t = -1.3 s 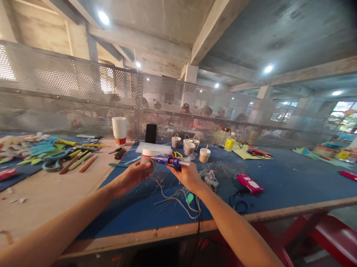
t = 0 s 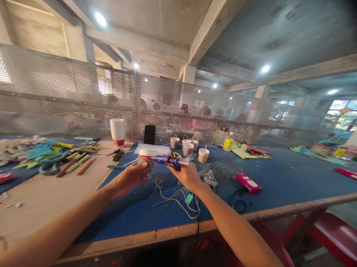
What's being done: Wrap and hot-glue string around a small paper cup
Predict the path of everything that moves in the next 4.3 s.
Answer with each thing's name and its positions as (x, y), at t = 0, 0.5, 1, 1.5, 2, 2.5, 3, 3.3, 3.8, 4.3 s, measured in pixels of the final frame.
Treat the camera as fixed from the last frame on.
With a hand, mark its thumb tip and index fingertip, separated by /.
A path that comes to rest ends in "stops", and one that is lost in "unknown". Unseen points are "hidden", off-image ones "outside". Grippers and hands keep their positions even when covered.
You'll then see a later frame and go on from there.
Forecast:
blue hot glue gun: (168, 161) (169, 160) (179, 156) (175, 164) (171, 165) (180, 166) hidden hidden hidden hidden
right hand: (169, 167)/(171, 161) (169, 166)/(170, 161) (176, 158)/(178, 161) (175, 167)/(185, 175) (164, 168)/(166, 167) (156, 166)/(159, 166) (162, 160)/(164, 162) (162, 161)/(164, 163) stops

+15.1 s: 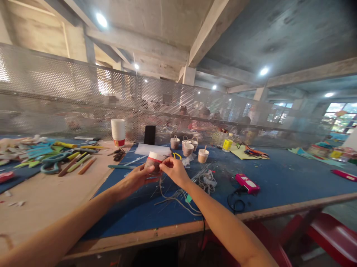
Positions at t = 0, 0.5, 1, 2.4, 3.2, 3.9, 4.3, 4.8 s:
small paper cup with red stripe: (155, 162) (154, 163) (151, 162) (146, 160) stops
blue hot glue gun: hidden hidden (182, 166) (176, 164) (179, 150) (169, 161) stops
left hand: (155, 167)/(161, 166) (156, 168)/(161, 169) (151, 165)/(155, 166) (144, 162)/(149, 160) (145, 161)/(151, 160) (148, 162)/(148, 162) (149, 163)/(150, 162) (149, 164)/(151, 161)
right hand: (160, 165)/(162, 167) (160, 166)/(162, 167) (157, 169)/(157, 168) (178, 165)/(184, 170) (178, 156)/(182, 161) (165, 169)/(165, 166) (165, 170)/(166, 167) (165, 171)/(167, 169)

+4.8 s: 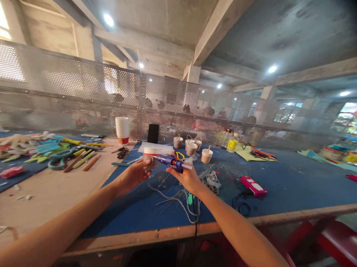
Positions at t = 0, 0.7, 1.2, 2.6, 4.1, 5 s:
blue hot glue gun: (171, 162) (171, 161) (171, 161) (174, 160) (174, 160) (182, 157)
right hand: (168, 170)/(170, 168) (169, 170)/(169, 165) (169, 169)/(169, 166) (170, 167)/(172, 165) (170, 168)/(171, 165) (179, 159)/(181, 163)

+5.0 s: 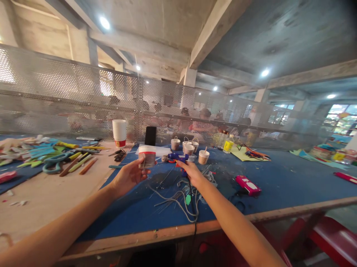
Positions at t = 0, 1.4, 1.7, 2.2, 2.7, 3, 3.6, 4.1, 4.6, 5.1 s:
small paper cup with red stripe: (147, 158) (148, 159) (150, 160) (151, 161) (152, 162) (152, 162) (153, 162) stops
blue hot glue gun: (179, 159) hidden (169, 169) stops
left hand: (144, 160)/(151, 159) (148, 161)/(153, 159) (149, 163)/(156, 158) (150, 164)/(158, 159) (151, 165)/(159, 159) (151, 164)/(159, 160) (151, 166)/(159, 160) (151, 166)/(160, 162) stops
right hand: (177, 161)/(178, 164) (154, 167)/(156, 171) (165, 158)/(163, 163) (167, 157)/(165, 162) (167, 157)/(167, 164) (168, 158)/(168, 165) (167, 158)/(168, 165) (167, 158)/(168, 165) stops

